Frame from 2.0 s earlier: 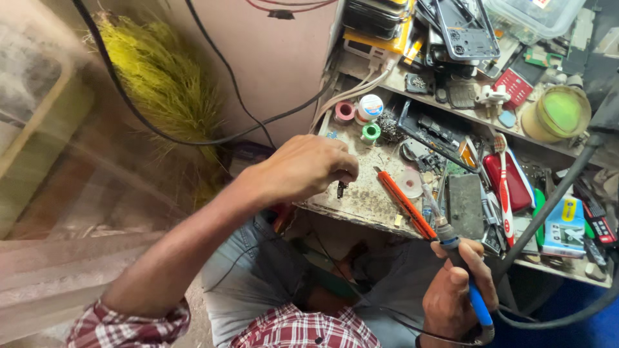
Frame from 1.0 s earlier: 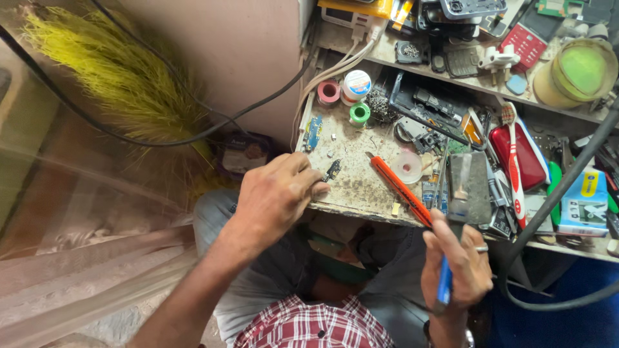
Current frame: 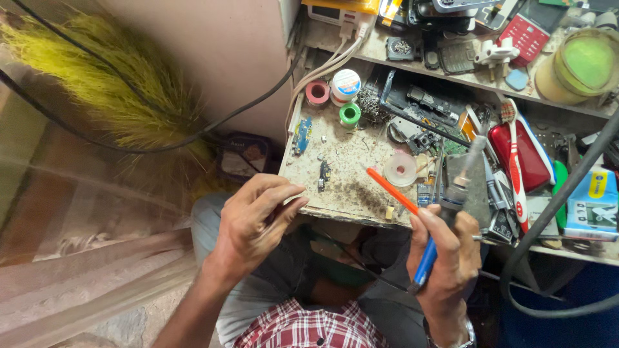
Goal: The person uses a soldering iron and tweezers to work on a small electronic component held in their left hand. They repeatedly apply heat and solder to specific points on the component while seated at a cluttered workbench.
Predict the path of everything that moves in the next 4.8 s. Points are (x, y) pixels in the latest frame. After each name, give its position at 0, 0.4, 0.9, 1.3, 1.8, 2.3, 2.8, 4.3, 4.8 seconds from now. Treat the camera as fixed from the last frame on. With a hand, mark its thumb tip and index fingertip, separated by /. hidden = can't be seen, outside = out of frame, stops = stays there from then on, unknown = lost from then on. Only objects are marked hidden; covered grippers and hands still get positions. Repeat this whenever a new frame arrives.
blue-handled soldering iron: (450, 205) (472, 219) (447, 221) (444, 220) (448, 221) (444, 222) (419, 199) (428, 200) (485, 191)
orange utility knife: (399, 196) (407, 202) (391, 203) (391, 204) (392, 207) (401, 208) (389, 184) (382, 192) (433, 176)
left hand: (303, 202)/(300, 186) (299, 209)/(299, 195) (299, 214)/(306, 200) (302, 216)/(306, 201) (301, 216)/(305, 201) (304, 224)/(307, 212) (297, 206)/(300, 188) (306, 198)/(321, 175) (348, 189)/(364, 166)
right hand: (415, 212)/(427, 209) (424, 229)/(450, 225) (409, 234)/(427, 225) (407, 234)/(425, 225) (411, 236)/(429, 229) (402, 238)/(428, 230) (394, 211)/(401, 199) (390, 214)/(409, 205) (448, 204)/(462, 206)

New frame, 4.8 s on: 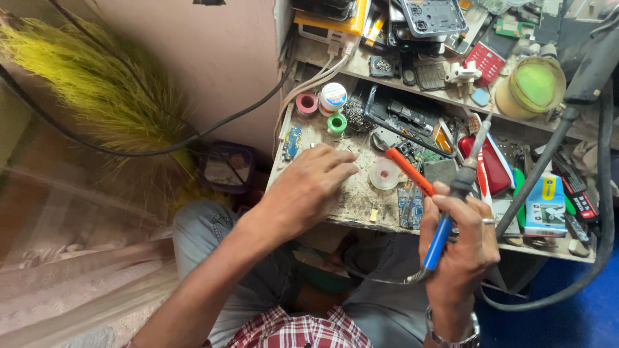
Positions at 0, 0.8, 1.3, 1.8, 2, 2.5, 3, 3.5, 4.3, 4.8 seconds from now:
blue-handled soldering iron: (461, 188) (450, 163) (441, 208) (395, 225) (394, 224) (391, 224) (430, 220) (421, 218) (410, 243) (358, 243)
orange utility knife: (416, 177) (409, 162) (391, 198) (347, 207) (348, 206) (345, 206) (376, 204) (373, 192) (387, 205) (387, 205)
left hand: (339, 189)/(354, 168) (363, 172)/(360, 166) (310, 190)/(315, 166) (309, 202)/(313, 180) (308, 201)/(314, 179) (310, 198)/(320, 157) (310, 203)/(319, 153) (308, 202)/(317, 152) stops
right hand: (430, 200)/(442, 201) (422, 181)/(434, 171) (406, 226)/(431, 216) (369, 237)/(387, 233) (369, 236)/(385, 233) (367, 233)/(383, 232) (393, 232)/(421, 228) (393, 234)/(408, 228) (442, 259)/(414, 229) (362, 264)/(371, 240)

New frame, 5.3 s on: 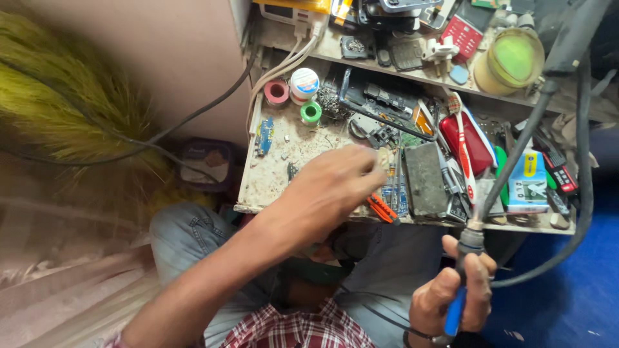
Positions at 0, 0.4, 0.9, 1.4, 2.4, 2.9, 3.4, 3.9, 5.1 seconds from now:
blue-handled soldering iron: (470, 250) (493, 257) (419, 226) (389, 215) (341, 228) (343, 227) (342, 225) (340, 225) (337, 228)
metal tweezers: (398, 178) (396, 148) (392, 87) (220, 178) (259, 189) (247, 186) (293, 172) stops
left hand: (360, 192)/(369, 183) (416, 184)/(422, 179) (376, 115)/(388, 64) (255, 177)/(269, 160) (284, 189)/(282, 179) (278, 187)/(274, 175) (296, 203)/(293, 154) (293, 196)/(296, 160) (293, 196)/(295, 161)
right hand: (449, 270)/(472, 255) (471, 279)/(497, 261) (388, 233)/(400, 226) (371, 222)/(376, 214) (343, 241)/(350, 225) (345, 240)/(353, 223) (344, 238)/(351, 221) (343, 240)/(350, 222) (339, 241)/(346, 224)

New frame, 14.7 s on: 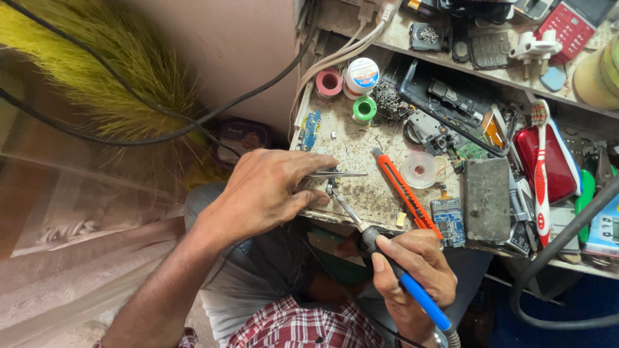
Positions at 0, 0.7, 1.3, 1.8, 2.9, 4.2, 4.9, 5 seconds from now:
right hand: (375, 255)/(384, 240) (375, 254)/(384, 239) (376, 255)/(385, 239) (374, 254)/(382, 239) (376, 256)/(384, 241) (375, 256)/(384, 240) (384, 255)/(391, 240) (389, 257)/(396, 239)

